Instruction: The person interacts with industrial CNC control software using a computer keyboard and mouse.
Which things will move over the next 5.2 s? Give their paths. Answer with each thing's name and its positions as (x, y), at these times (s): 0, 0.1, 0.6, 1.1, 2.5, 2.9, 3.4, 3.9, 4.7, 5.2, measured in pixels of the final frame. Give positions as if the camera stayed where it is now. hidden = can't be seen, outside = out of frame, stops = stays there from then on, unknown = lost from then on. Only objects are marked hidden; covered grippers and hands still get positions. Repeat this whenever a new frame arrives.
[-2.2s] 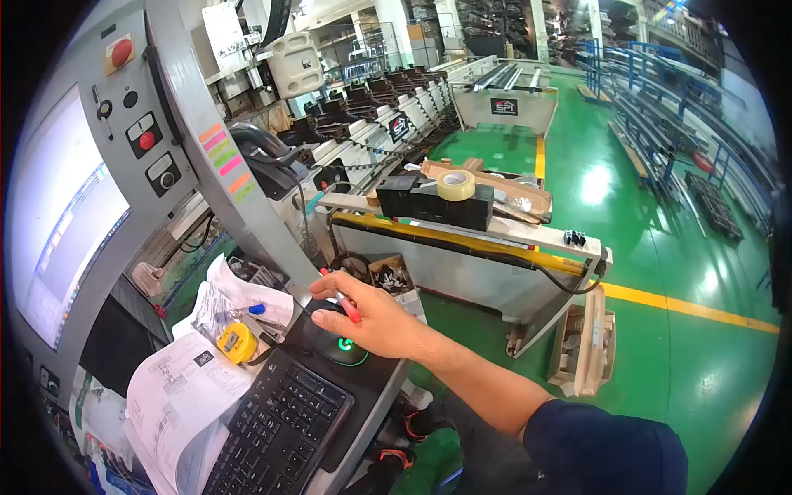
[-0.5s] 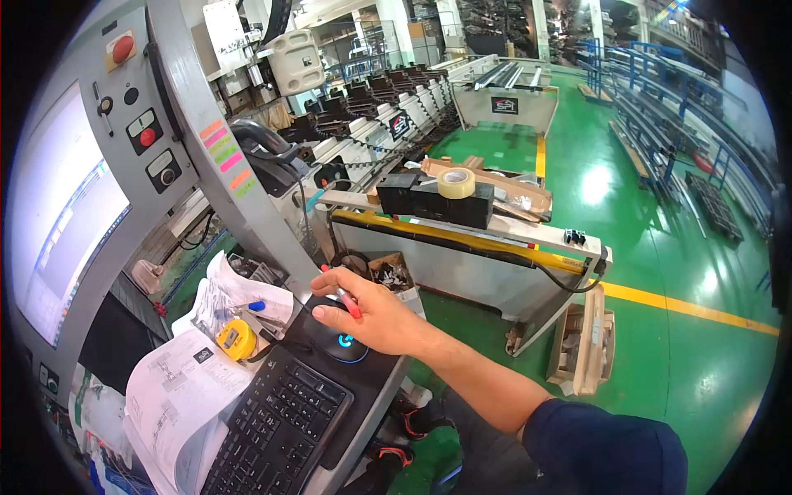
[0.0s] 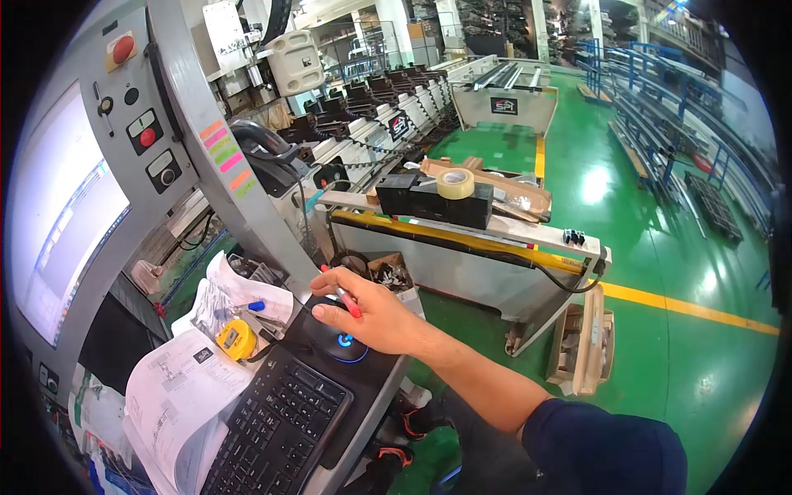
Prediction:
red pen: hidden hidden (358, 286) (373, 271) (269, 378) (232, 365) stops
black computer mouse: (339, 335) (339, 335) (339, 335) (339, 335) (339, 335) (339, 335) (323, 336) (330, 332) stops

